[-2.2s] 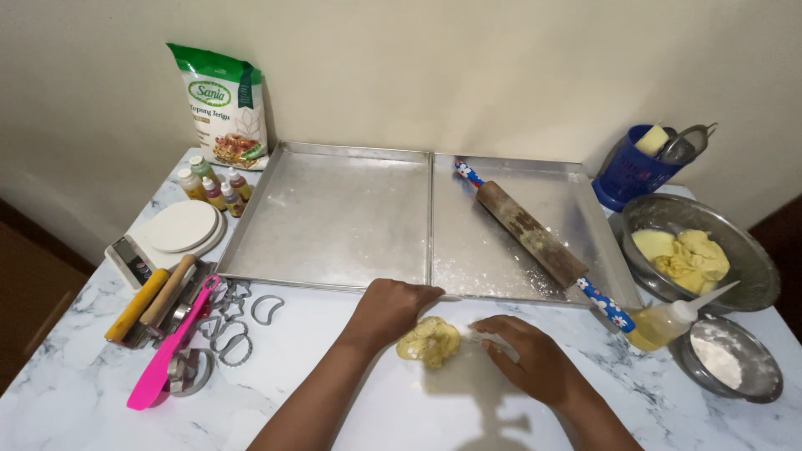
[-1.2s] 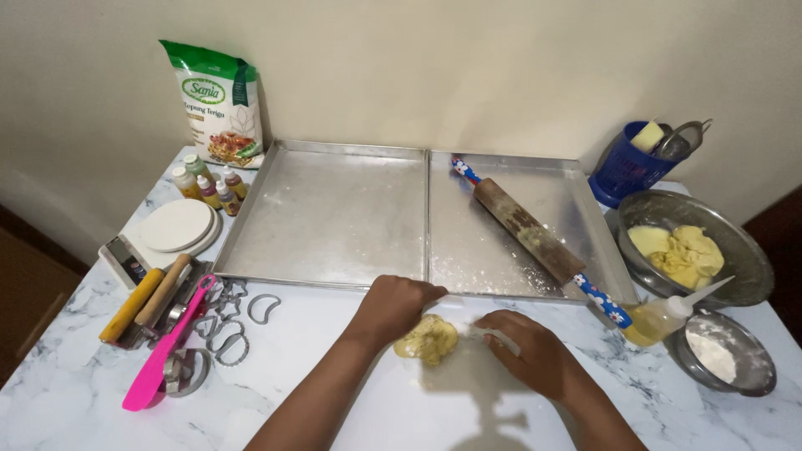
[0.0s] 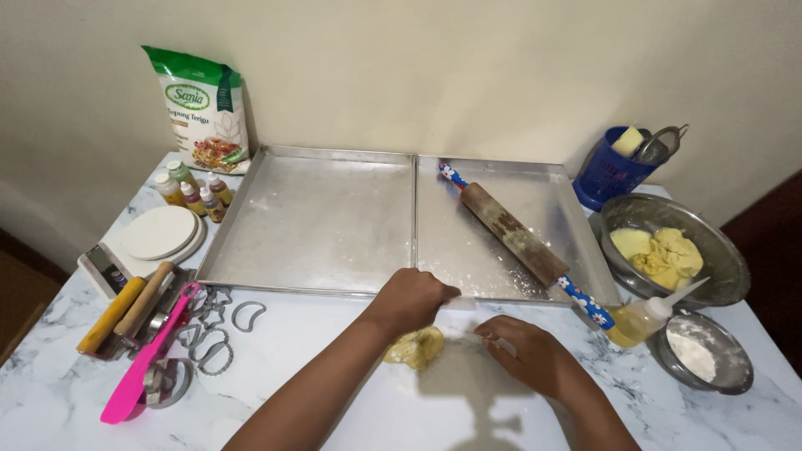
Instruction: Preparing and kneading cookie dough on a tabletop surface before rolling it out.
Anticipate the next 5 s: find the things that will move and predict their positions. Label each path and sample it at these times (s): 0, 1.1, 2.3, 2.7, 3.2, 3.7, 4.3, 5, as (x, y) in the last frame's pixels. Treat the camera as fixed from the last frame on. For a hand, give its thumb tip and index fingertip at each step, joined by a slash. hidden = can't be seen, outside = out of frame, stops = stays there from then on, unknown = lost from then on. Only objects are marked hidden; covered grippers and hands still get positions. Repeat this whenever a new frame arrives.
white plastic dough scraper: (456, 302) (463, 317) (378, 298) (366, 322) (371, 317) (416, 316) (421, 324) (426, 313)
left hand: (436, 300)/(454, 298) (453, 303)/(469, 307) (363, 293)/(366, 282) (358, 310)/(359, 293) (364, 310)/(367, 298) (399, 298)/(405, 290) (407, 304)/(416, 298) (409, 298)/(414, 289)
right hand: (488, 341)/(480, 334) (504, 363)/(495, 354) (500, 328)/(487, 321) (501, 327)/(489, 312) (499, 333)/(486, 320) (466, 352)/(464, 313) (468, 352)/(464, 307) (456, 361)/(445, 329)

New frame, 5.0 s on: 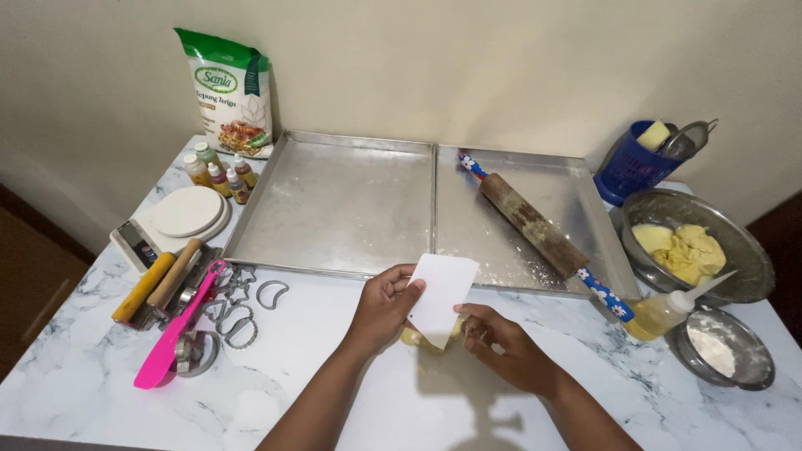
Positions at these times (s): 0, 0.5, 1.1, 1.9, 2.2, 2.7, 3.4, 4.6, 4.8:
small ball of yellow dough: (429, 338) (429, 338) (429, 338) (429, 338) (429, 338) (405, 329) (405, 320) (472, 327) (473, 329)
white plastic dough scraper: (440, 297) (423, 289) (405, 281) (433, 292) (367, 278) (247, 299) (248, 307) stops
left hand: (423, 281)/(428, 273) (404, 272)/(410, 264) (395, 268)/(416, 273) (411, 273)/(414, 270) (338, 256)/(338, 253) (223, 276)/(218, 276) (332, 243)/(321, 228) (382, 277)/(381, 267) (383, 280)/(382, 268)
right hand: (467, 345)/(457, 313) (474, 337)/(464, 313) (469, 333)/(460, 305) (463, 344)/(454, 309) (470, 346)/(456, 330) (424, 354)/(406, 314) (429, 343)/(417, 316) (502, 337)/(476, 312) (501, 342)/(471, 311)

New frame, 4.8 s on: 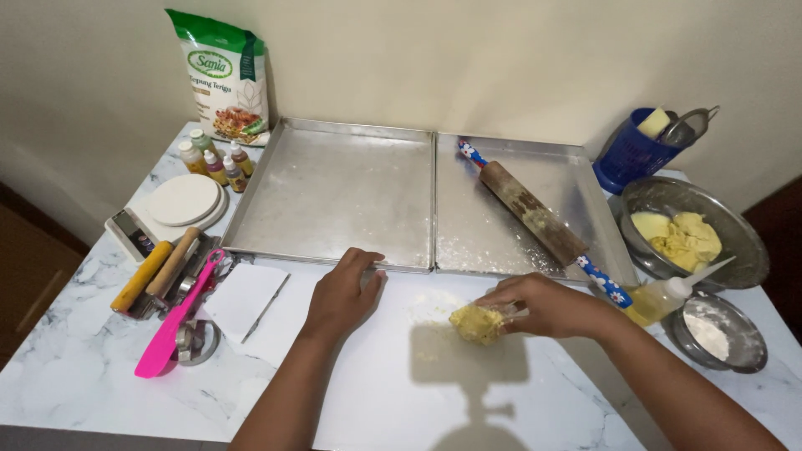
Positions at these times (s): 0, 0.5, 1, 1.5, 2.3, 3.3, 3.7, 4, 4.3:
small ball of yellow dough: (476, 323) (461, 324) (449, 319) (444, 318) (435, 316) (445, 331) (449, 330) (433, 331) (424, 329)
right hand: (500, 334)/(470, 303) (482, 325)/(467, 312) (461, 312)/(451, 300) (470, 319)/(449, 307) (442, 327)/(433, 299) (461, 360)/(423, 305) (470, 342)/(441, 313) (450, 335)/(431, 317) (441, 319)/(428, 312)

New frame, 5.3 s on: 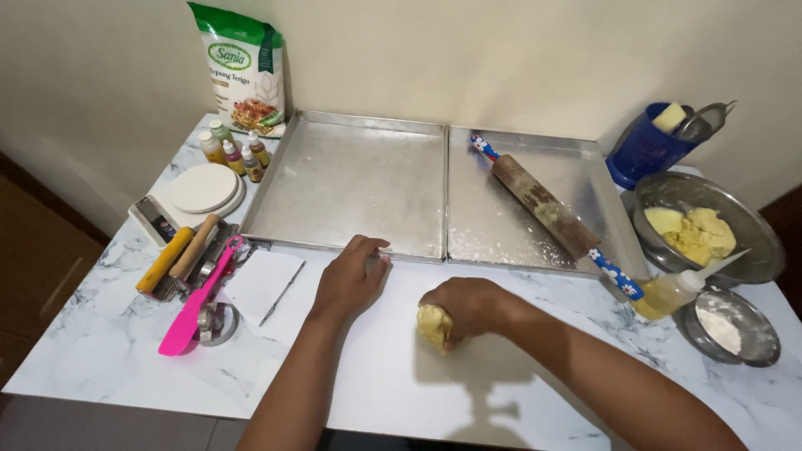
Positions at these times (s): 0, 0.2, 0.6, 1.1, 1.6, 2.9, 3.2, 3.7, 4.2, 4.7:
small ball of yellow dough: (435, 326) (432, 326) (426, 313) (437, 315) (441, 321) (421, 320) (430, 320) (428, 330) (459, 313) (459, 317)
right hand: (453, 356)/(432, 326) (445, 347)/(426, 306) (432, 332)/(425, 290) (437, 330)/(432, 289) (450, 338)/(431, 306) (437, 327)/(432, 312) (447, 326)/(415, 279) (432, 323)/(416, 323) (471, 336)/(443, 299) (478, 319)/(447, 308)

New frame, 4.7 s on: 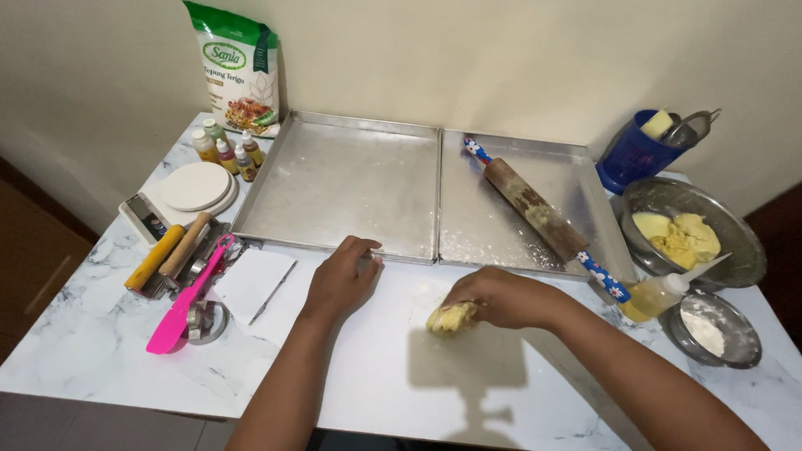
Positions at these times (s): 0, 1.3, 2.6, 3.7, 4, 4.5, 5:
small ball of yellow dough: (452, 317) (429, 313) (479, 300) (448, 301) (450, 300) (440, 305) (423, 299)
right hand: (471, 319)/(440, 309) (446, 309)/(414, 291) (493, 307)/(471, 288) (457, 301)/(435, 288) (456, 298)/(446, 283) (451, 289)/(446, 299) (437, 297)/(430, 298)

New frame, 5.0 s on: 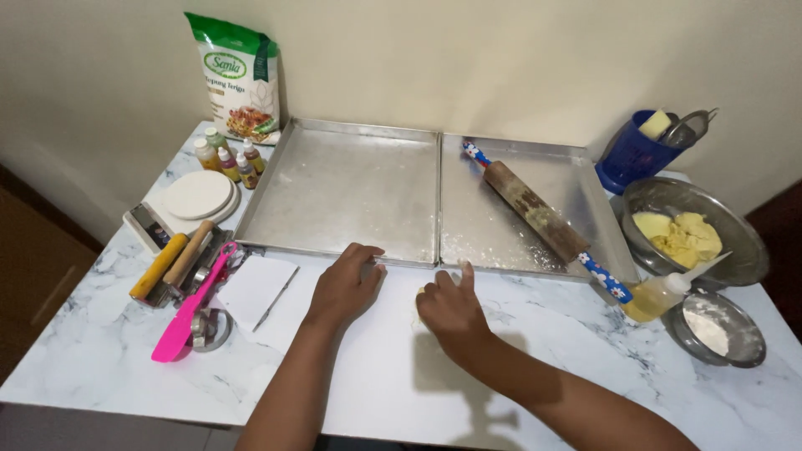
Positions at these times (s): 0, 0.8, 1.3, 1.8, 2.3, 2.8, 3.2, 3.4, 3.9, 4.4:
small ball of yellow dough: (426, 304) (428, 311) (429, 314) (410, 308) (406, 312) (401, 318) (401, 318) (411, 317) (416, 325) (463, 313)
left hand: (381, 269)/(379, 255) (380, 266)/(378, 254) (379, 266)/(378, 254) (376, 262)/(373, 249) (375, 262)/(372, 249) (370, 257)/(366, 244) stops
right hand: (440, 303)/(433, 303) (423, 321)/(423, 289) (442, 340)/(441, 304) (421, 323)/(413, 287) (420, 317)/(402, 298) (427, 312)/(417, 312) (425, 315)/(411, 306) (427, 302)/(418, 285) (418, 345)/(402, 309) (474, 331)/(444, 303)

